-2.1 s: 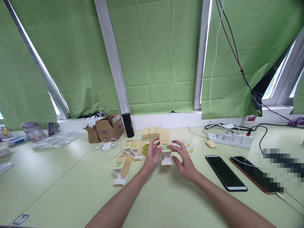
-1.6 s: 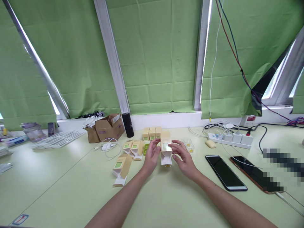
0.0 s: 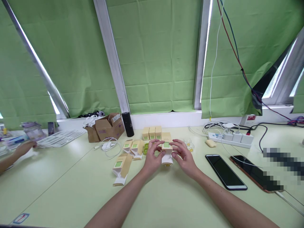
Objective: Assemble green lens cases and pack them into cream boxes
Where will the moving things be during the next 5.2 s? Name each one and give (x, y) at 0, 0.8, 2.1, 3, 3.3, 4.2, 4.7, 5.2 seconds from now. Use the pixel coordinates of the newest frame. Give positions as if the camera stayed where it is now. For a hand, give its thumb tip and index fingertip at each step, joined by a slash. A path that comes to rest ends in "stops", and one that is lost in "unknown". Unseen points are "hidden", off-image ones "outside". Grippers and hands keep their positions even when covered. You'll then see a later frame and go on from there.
left hand: (165, 150)/(165, 143) (174, 167)/(166, 140) (166, 152)/(164, 143) stops

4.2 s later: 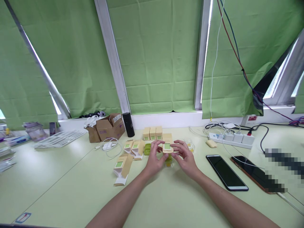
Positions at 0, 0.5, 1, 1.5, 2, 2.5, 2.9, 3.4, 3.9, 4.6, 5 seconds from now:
cream box with green label: (167, 146) (167, 146) (167, 146) (166, 142) (163, 142) (161, 142) (161, 143) (167, 158) (167, 158) (168, 159) (169, 159)
green lens case with clear lid: (168, 161) (168, 161) (168, 161) (168, 161) (168, 161) (167, 160) (168, 160) (176, 155) stops
left hand: (168, 153)/(165, 144) (168, 152)/(165, 144) (167, 152)/(165, 145) (166, 151)/(163, 141) (162, 148)/(159, 140) (163, 147)/(155, 141) (160, 146)/(156, 141) (163, 162)/(165, 153) (162, 152)/(161, 151) (160, 156)/(163, 146) (160, 158)/(164, 147)
right hand: (173, 153)/(171, 147) (173, 153)/(171, 148) (173, 152)/(171, 148) (171, 157)/(167, 148) (171, 161)/(165, 151) (172, 162)/(164, 157) (173, 163)/(169, 157) (180, 157)/(178, 153) stops

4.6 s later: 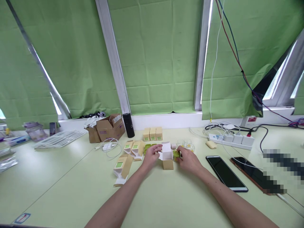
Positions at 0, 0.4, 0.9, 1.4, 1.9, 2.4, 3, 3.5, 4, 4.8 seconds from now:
green lens case with clear lid: (176, 155) (177, 155) (177, 141) (172, 147) (169, 151) (169, 153) (169, 156) stops
right hand: (180, 159)/(178, 154) (180, 159)/(177, 154) (179, 144)/(181, 139) (174, 150)/(174, 143) (173, 153)/(171, 146) (172, 156)/(169, 151) (173, 160)/(170, 155) (172, 155)/(169, 157) (171, 155)/(169, 157) (176, 153)/(172, 153)

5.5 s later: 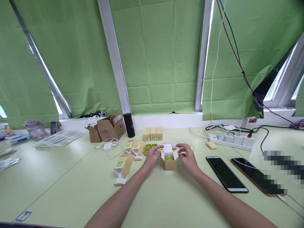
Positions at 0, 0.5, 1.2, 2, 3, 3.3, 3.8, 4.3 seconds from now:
left hand: (161, 155)/(165, 148) (164, 154)/(165, 148) (167, 155)/(164, 148) stops
right hand: (180, 155)/(176, 148) (180, 154)/(177, 147) (180, 155)/(177, 147) (177, 153)/(176, 147) (172, 154)/(174, 148) stops

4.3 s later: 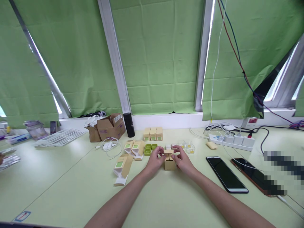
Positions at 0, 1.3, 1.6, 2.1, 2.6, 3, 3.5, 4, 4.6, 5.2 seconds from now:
left hand: (167, 156)/(164, 153) (166, 151)/(165, 152) (167, 151)/(166, 152) (168, 153)/(166, 152) (168, 156)/(166, 152) (167, 158)/(166, 153) (167, 157)/(166, 153) (163, 153)/(163, 151) (163, 153)/(163, 152) (173, 162)/(174, 150)
right hand: (172, 155)/(172, 148) (174, 158)/(173, 158) (175, 158)/(173, 159) (175, 160)/(174, 161) (175, 162)/(173, 162) (175, 163)/(173, 163) (176, 163)/(174, 161) (176, 162)/(174, 159) (179, 155)/(176, 151) (180, 162)/(178, 162)

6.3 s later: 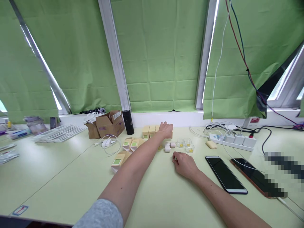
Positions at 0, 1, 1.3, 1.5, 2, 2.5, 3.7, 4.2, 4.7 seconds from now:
left hand: (170, 135)/(172, 131) (173, 141)/(171, 135) (173, 139)/(170, 131) (174, 137)/(171, 132) (175, 138)/(169, 128) (176, 137)/(172, 127) (142, 153)/(145, 152) (141, 153)/(143, 156) (142, 155)/(147, 157)
right hand: (176, 161)/(175, 160) (176, 161)/(174, 161) (176, 161)/(174, 160) (176, 161)/(174, 160) (176, 161)/(175, 160) (176, 161)/(174, 161) (175, 159)/(172, 157) (174, 159)/(173, 161) (172, 160)/(168, 156)

